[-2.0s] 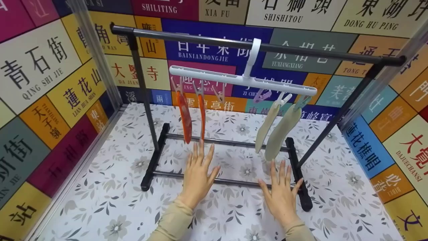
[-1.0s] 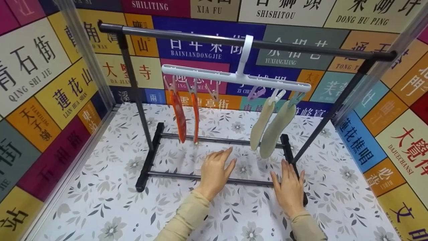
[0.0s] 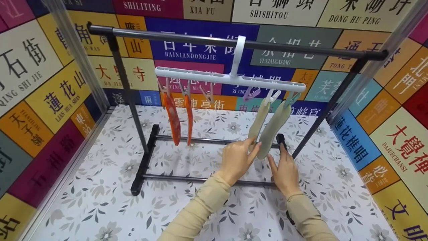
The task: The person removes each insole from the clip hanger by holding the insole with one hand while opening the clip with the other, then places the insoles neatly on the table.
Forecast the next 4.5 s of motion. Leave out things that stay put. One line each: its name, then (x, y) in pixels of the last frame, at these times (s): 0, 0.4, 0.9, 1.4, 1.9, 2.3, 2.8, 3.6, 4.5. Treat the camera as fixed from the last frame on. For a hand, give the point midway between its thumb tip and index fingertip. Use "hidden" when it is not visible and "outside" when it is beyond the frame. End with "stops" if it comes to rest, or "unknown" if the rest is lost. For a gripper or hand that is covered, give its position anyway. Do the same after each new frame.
blue and pale green insole: (273, 130) (273, 130) (281, 120) (284, 118) (273, 145) (273, 146) (274, 147) (281, 146) (284, 152)
white clip hanger: (231, 79) (231, 79) (231, 79) (231, 79) (232, 80) (232, 79) (230, 80) (230, 79) (242, 81)
left hand: (262, 138) (277, 133) (287, 124) (292, 112) (295, 101) (297, 106) (300, 103) (297, 105) (291, 121)
right hand: (279, 147) (277, 144) (276, 145) (273, 149) (274, 153) (274, 156) (276, 160) (282, 172) (286, 174)

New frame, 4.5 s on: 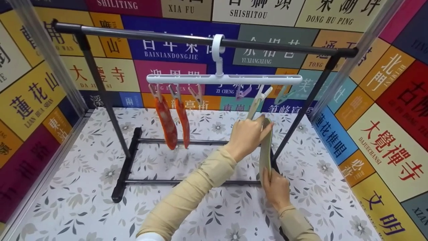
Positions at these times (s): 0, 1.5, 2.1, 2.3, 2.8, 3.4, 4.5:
blue and pale green insole: (265, 151) (283, 171) (300, 182) (296, 181) (292, 175) (289, 168) (287, 165)
left hand: (273, 120) (232, 156) (225, 157) (225, 157) (222, 158) (221, 159) (217, 155)
right hand: (270, 172) (299, 186) (316, 195) (312, 194) (296, 187) (290, 180) (288, 167)

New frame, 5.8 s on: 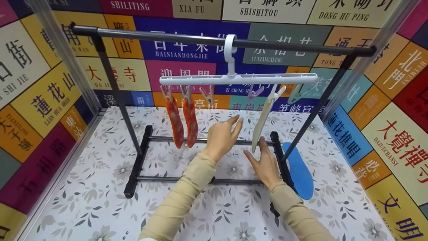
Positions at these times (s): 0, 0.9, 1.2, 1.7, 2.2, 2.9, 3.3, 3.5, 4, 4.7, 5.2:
blue and pale green insole: (261, 123) (261, 133) (258, 137) (258, 140) (258, 140) (261, 153) (263, 153) (262, 153) (264, 156) (269, 161) (285, 171)
left hand: (246, 115) (279, 94) (283, 96) (284, 94) (281, 95) (280, 96) (273, 98) (269, 104) (249, 120) (233, 139) (233, 145)
right hand: (257, 141) (262, 137) (262, 140) (263, 144) (261, 156) (266, 181) (267, 181) (267, 181) (272, 183) (284, 182) (303, 187)

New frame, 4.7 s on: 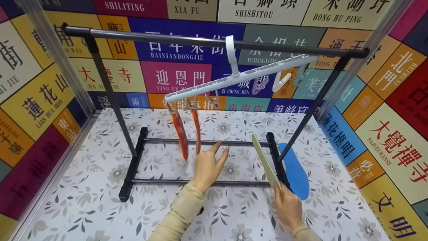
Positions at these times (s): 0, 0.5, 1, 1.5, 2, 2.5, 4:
blue and pale green insole: (265, 163) (281, 172) (296, 179) (308, 176) (300, 167) (293, 167) (293, 165)
left hand: (230, 140) (229, 147) (227, 149) (223, 152) (219, 153) (217, 154) (217, 158)
right hand: (280, 183) (299, 187) (315, 194) (324, 189) (313, 172) (302, 167) (298, 173)

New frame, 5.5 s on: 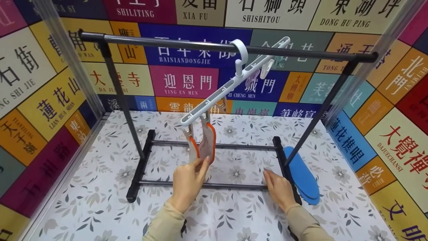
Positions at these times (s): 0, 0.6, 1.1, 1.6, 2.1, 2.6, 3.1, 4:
orange patterned insole: (208, 143) (208, 143) (208, 143) (205, 144) (204, 147) (204, 147) (205, 152) (227, 161)
left hand: (212, 157) (208, 137) (205, 121) (206, 116) (209, 115) (205, 109) stops
right hand: (268, 168) (240, 159) (218, 154) (207, 153) (207, 158) (209, 160) (212, 168) (236, 180)

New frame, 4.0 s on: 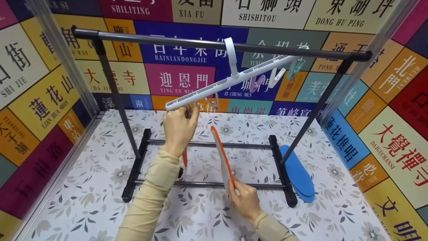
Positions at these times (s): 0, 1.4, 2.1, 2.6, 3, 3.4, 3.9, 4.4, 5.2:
orange patterned insole: (223, 159) (272, 176) (314, 172) (323, 176) (319, 170) (313, 167) (312, 167) (313, 167) (316, 169)
left hand: (199, 109) (203, 133) (202, 157) (201, 168) (201, 168) (199, 169) (198, 171) (198, 171) (187, 171)
right hand: (233, 178) (292, 187) (336, 188) (341, 187) (333, 183) (320, 180) (317, 175) (319, 176) (311, 173)

